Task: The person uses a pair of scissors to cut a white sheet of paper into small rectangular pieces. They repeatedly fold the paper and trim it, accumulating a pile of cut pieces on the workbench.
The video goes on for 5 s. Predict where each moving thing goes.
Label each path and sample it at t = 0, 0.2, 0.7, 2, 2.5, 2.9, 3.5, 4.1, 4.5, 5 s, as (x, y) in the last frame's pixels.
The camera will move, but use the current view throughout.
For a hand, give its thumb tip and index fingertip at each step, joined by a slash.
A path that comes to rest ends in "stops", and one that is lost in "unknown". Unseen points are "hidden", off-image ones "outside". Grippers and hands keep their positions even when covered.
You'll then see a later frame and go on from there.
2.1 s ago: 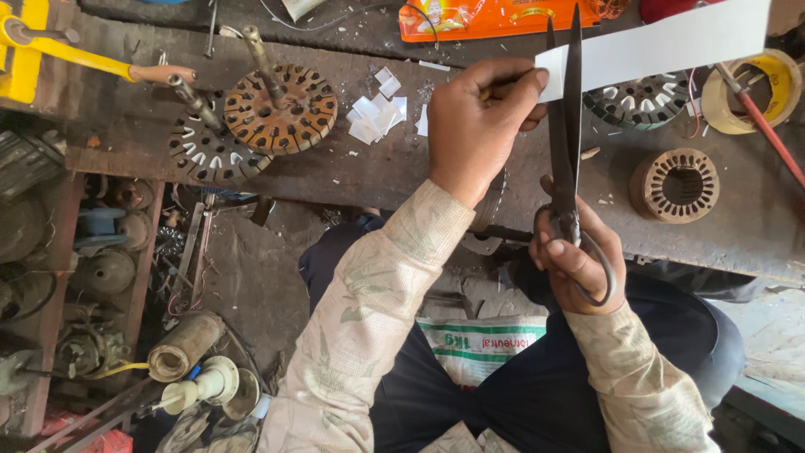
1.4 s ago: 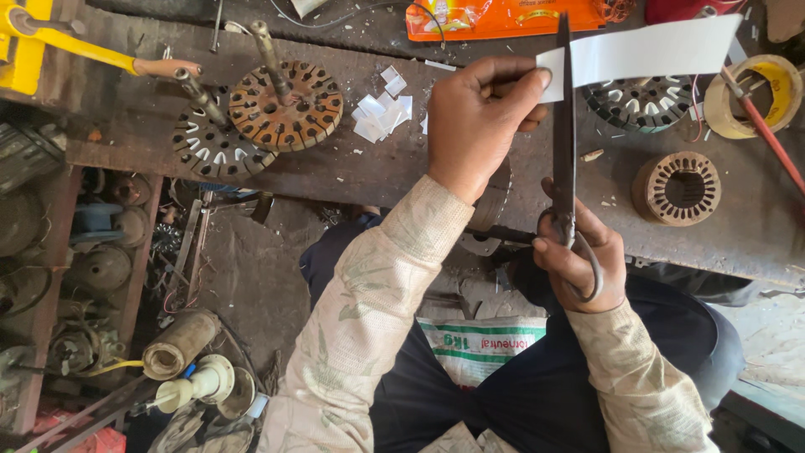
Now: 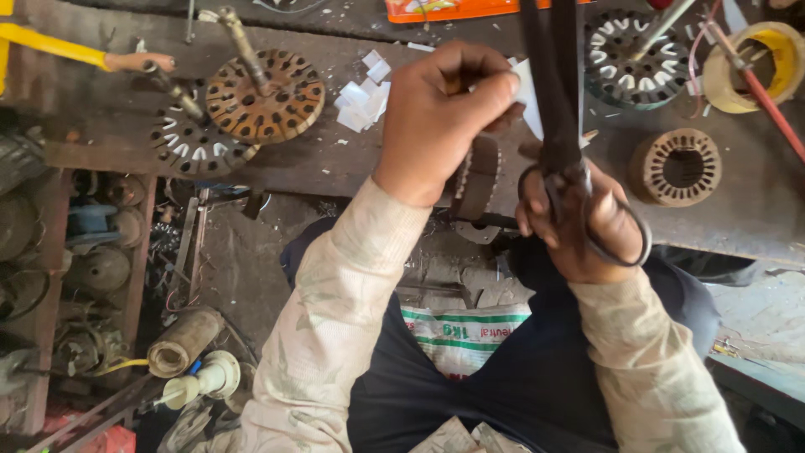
large metal scissors: (561, 138) (547, 162) (548, 163) (594, 131) (691, 117) (742, 123) (727, 111) stops
long white paper strip: (533, 116) (533, 116) (533, 116) (533, 116) (553, 116) (570, 112) (590, 67) (666, 102) (657, 54) (642, 66)
small white paper piece: (521, 83) (496, 64) (502, 68) (422, 48) hidden hidden hidden (550, 87) (545, 58) (540, 64)
left hand: (508, 81)/(509, 74) (480, 64)/(482, 63) (488, 70)/(493, 66) (418, 51)/(399, 56) (529, 84)/(522, 71) (524, 65)/(515, 58) (567, 50)/(554, 14) (535, 103)/(537, 81) (529, 79)/(532, 54) (526, 69)/(526, 51)
right hand: (616, 199)/(533, 148) (602, 245)/(525, 180) (562, 249)/(527, 185) (571, 186)/(630, 146) (633, 170)/(699, 143) (707, 168)/(745, 145) (562, 152)/(570, 134) (549, 122)/(568, 93) (562, 78)/(571, 60) (548, 86)/(554, 62)

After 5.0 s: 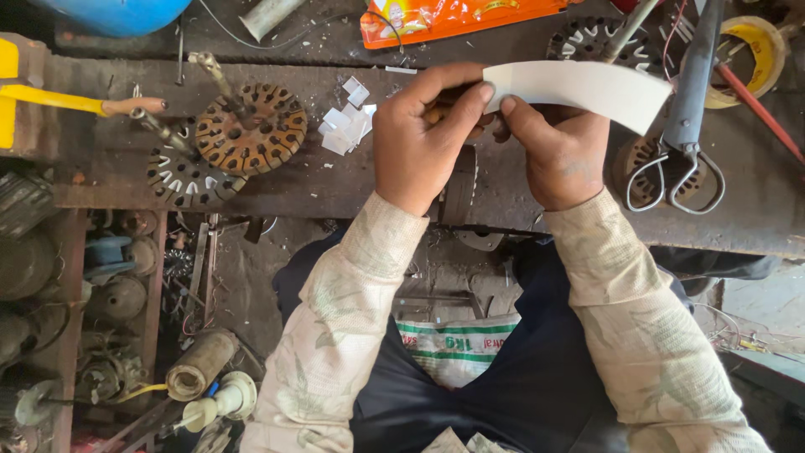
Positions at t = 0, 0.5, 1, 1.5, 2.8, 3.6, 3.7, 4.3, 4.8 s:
large metal scissors: (686, 116) (686, 116) (686, 116) (686, 116) (684, 124) (619, 191) (565, 178) (522, 181) (520, 177)
long white paper strip: (579, 86) (581, 92) (586, 98) (588, 100) (556, 58) (526, 17) (511, 10) (548, 28) (568, 36)
small white paper piece: (497, 86) (499, 88) (507, 92) (508, 96) (477, 80) (454, 50) (440, 41) (473, 56) (488, 64)
left hand: (483, 92)/(482, 74) (494, 90)/(485, 55) (496, 95)/(492, 66) (497, 95)/(494, 70) (470, 84)/(465, 71) (447, 54)/(443, 46) (436, 45)/(433, 35) (467, 63)/(462, 52) (481, 69)/(475, 59)
right hand: (508, 105)/(512, 82) (512, 111)/(518, 89) (517, 113)/(521, 87) (517, 116)/(520, 91) (664, 173)/(693, 161) (641, 246)/(610, 196) (576, 275)/(541, 202) (509, 259)/(509, 192) (507, 258)/(505, 189)

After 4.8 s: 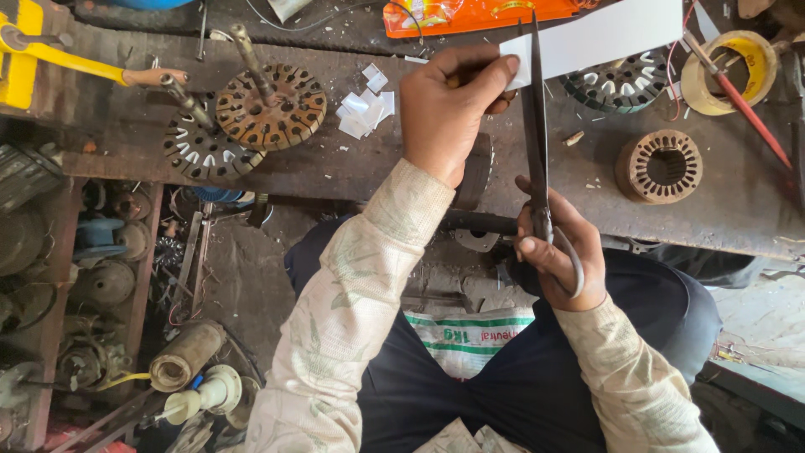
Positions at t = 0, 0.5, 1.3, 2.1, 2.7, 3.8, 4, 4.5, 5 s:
large metal scissors: (538, 170) (540, 171) (536, 177) (605, 138) (658, 59) (543, 143) (543, 150) stops
long white paper strip: (595, 37) (581, 46) (514, 24) (496, 79) stops
small white paper piece: (516, 60) (514, 66) (514, 72) (546, 112) (573, 108) (504, 55) stops
left hand: (510, 64)/(503, 56) (510, 70)/(506, 64) (506, 73)/(504, 66) (542, 114)/(542, 86) (565, 123)/(572, 72) (489, 63)/(484, 51) (497, 59)/(493, 59) stops
right hand: (525, 245)/(522, 182) (524, 249)/(521, 189) (522, 247)/(518, 193) (553, 176)/(610, 108) (607, 105)/(629, 68) (588, 236)/(526, 165) (564, 240)/(523, 173) (550, 236)/(522, 176) (544, 235)/(522, 176)

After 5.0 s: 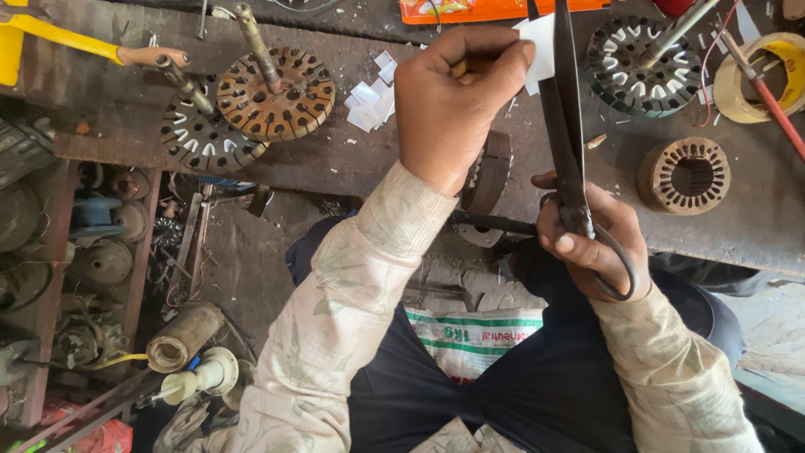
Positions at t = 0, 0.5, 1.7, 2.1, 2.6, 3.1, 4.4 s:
large metal scissors: (569, 157) (566, 161) (605, 134) (589, 134) (585, 136) hidden hidden
long white paper strip: (532, 87) (532, 87) (532, 87) (532, 87) (532, 87) (527, 20) outside
small white paper piece: (538, 49) (538, 49) (491, 78) (458, 82) (487, 77) (490, 31) (544, 46)
left hand: (525, 56)/(522, 46) (525, 58)/(521, 46) (470, 84)/(481, 54) (449, 70)/(458, 63) (479, 72)/(477, 65) (482, 31)/(480, 17) (537, 42)/(524, 8)
right hand: (562, 246)/(541, 178) (550, 243)/(537, 182) (563, 181)/(611, 134) (564, 179)/(620, 152) (571, 182)/(598, 160) (526, 72)/(566, 26) (604, 39)/(599, 22)

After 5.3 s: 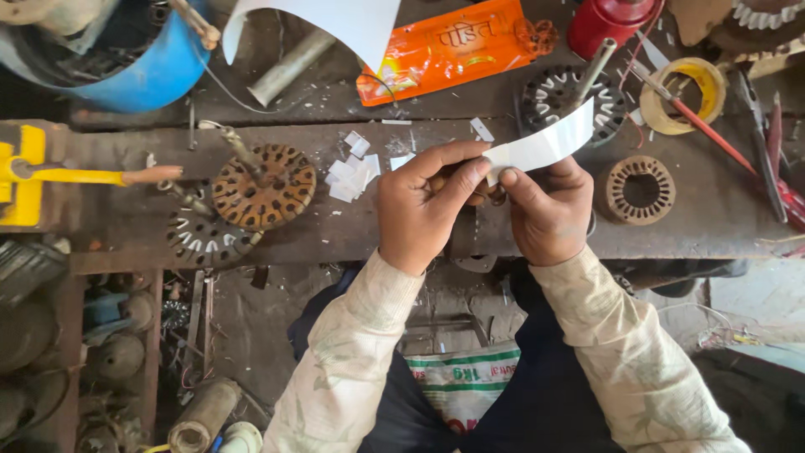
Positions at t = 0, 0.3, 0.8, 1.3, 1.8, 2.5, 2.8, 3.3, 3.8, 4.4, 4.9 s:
large metal scissors: hidden hidden hidden hidden hidden (532, 198) (539, 204) (552, 246) (503, 248) (511, 245) (514, 245)
long white paper strip: (543, 146) (549, 168) (558, 264) (566, 278) (562, 228) (507, 136) (461, 130) (466, 119) (515, 139) (513, 145) (510, 149)
small white paper piece: (496, 167) (502, 186) (509, 275) (503, 271) (505, 229) (470, 153) (430, 148) (434, 138) (468, 158) (472, 163) (472, 164)
left hand: (480, 167)/(482, 146) (487, 187)/(488, 166) (495, 281)/(494, 259) (487, 284)/(483, 265) (488, 237)/(487, 220) (461, 156)/(456, 141) (426, 154)/(420, 138) (428, 142)/(420, 126) (461, 162)/(455, 146) (463, 167)/(458, 153) (463, 169)/(460, 154)
right hand: (505, 169)/(512, 140) (512, 191)/(518, 163) (520, 279)/(531, 250) (515, 280)/(530, 259) (514, 240)/(527, 219) (541, 229)/(553, 208) (531, 256)/(560, 198) (595, 320)/(543, 266) (527, 331)/(495, 253) (521, 333)/(498, 254) (519, 326)/(500, 255)

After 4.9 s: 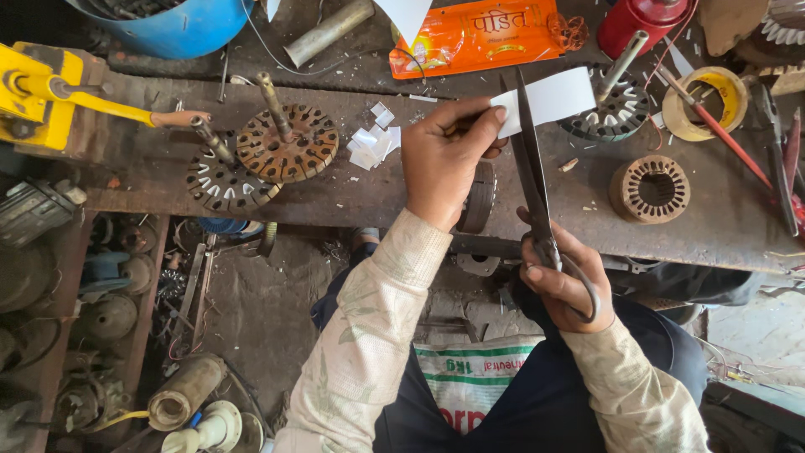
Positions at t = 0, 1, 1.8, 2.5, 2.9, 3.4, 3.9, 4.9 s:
large metal scissors: (537, 201) (535, 204) (534, 203) (545, 198) (549, 192) (555, 169) stops
long white paper strip: (546, 99) (549, 103) (528, 103) (503, 132) (503, 132) (503, 132) (497, 116) (574, 145)
small white paper piece: (506, 113) (508, 116) (505, 115) (469, 124) (431, 129) (466, 128) (477, 130) (528, 155)
left hand: (497, 117)/(495, 104) (502, 118)/(496, 108) (500, 116)/(497, 106) (462, 128)/(461, 114) (430, 129)/(431, 123) (463, 124)/(459, 116) (472, 126)/(470, 113) (522, 147)/(518, 128)
right hand: (536, 278)/(521, 215) (532, 278)/(522, 215) (521, 277)/(517, 218) (525, 249)/(551, 198) (538, 237)/(570, 208) (574, 183)/(557, 154) (523, 121)/(507, 100) (551, 166)/(541, 155)

